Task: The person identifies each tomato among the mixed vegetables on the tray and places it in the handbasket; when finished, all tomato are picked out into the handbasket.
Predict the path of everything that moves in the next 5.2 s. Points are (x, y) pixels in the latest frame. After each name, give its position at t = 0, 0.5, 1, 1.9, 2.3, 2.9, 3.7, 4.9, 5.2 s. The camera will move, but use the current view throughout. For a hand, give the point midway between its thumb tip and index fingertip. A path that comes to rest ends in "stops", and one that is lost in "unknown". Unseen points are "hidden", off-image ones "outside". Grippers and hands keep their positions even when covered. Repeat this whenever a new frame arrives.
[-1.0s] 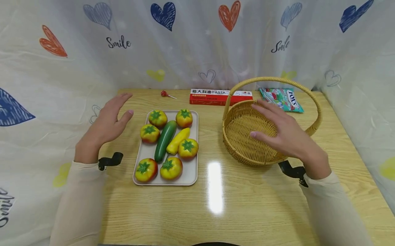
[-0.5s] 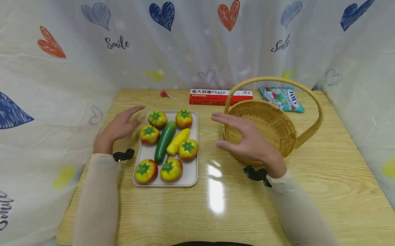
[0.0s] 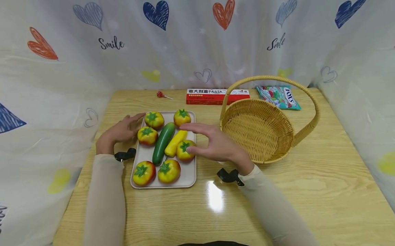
yellow-red tomato: (186, 150) (186, 150) (183, 151) (241, 130) (235, 129) (231, 121) stops
yellow-red tomato: (169, 172) (169, 172) (169, 172) (169, 172) (169, 172) (169, 172) (169, 172) (232, 146) (254, 144)
right hand: (182, 139) (182, 151) (182, 151) (242, 131) (235, 129) (233, 133) (174, 164) (236, 148) (256, 144)

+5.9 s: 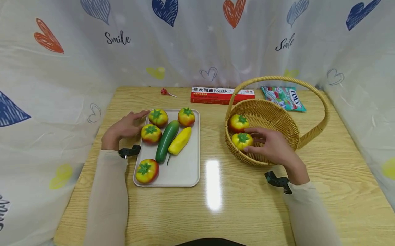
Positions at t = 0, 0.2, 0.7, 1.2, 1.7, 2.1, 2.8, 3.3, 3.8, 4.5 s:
yellow-red tomato: (243, 141) (237, 120) stops
yellow-red tomato: (186, 118) (186, 118) (186, 118) (186, 118) (186, 116) (184, 115) (260, 143) (250, 148) (241, 138) (239, 139)
right hand: (244, 142) (245, 139) (212, 126) (187, 111) (184, 114) (184, 114) (260, 143) (250, 149) (241, 139) (195, 126)

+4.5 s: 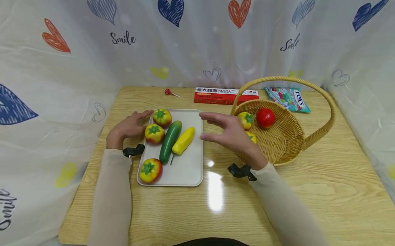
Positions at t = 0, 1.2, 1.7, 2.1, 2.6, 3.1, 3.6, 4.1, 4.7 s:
yellow-red tomato: (162, 118) (160, 116) (200, 134) (265, 145) (257, 149) (246, 140) stops
right hand: (199, 126) (159, 114) (203, 131) (266, 143) (256, 148) (247, 140) (251, 138) (213, 134) (157, 131)

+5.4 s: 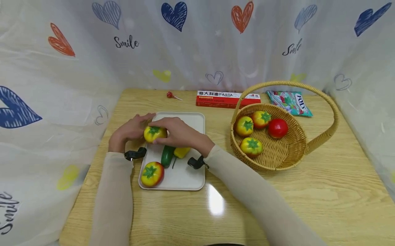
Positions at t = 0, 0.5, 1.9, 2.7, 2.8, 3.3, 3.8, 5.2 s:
yellow-red tomato: (155, 133) (209, 132) (265, 137) stops
yellow-red tomato: (152, 174) (152, 174) (152, 174) (152, 174) (152, 174) (152, 174) (152, 174) (241, 152)
right hand: (150, 135) (207, 133) (270, 137) (267, 137) (258, 136) (195, 160) (152, 173) (241, 151)

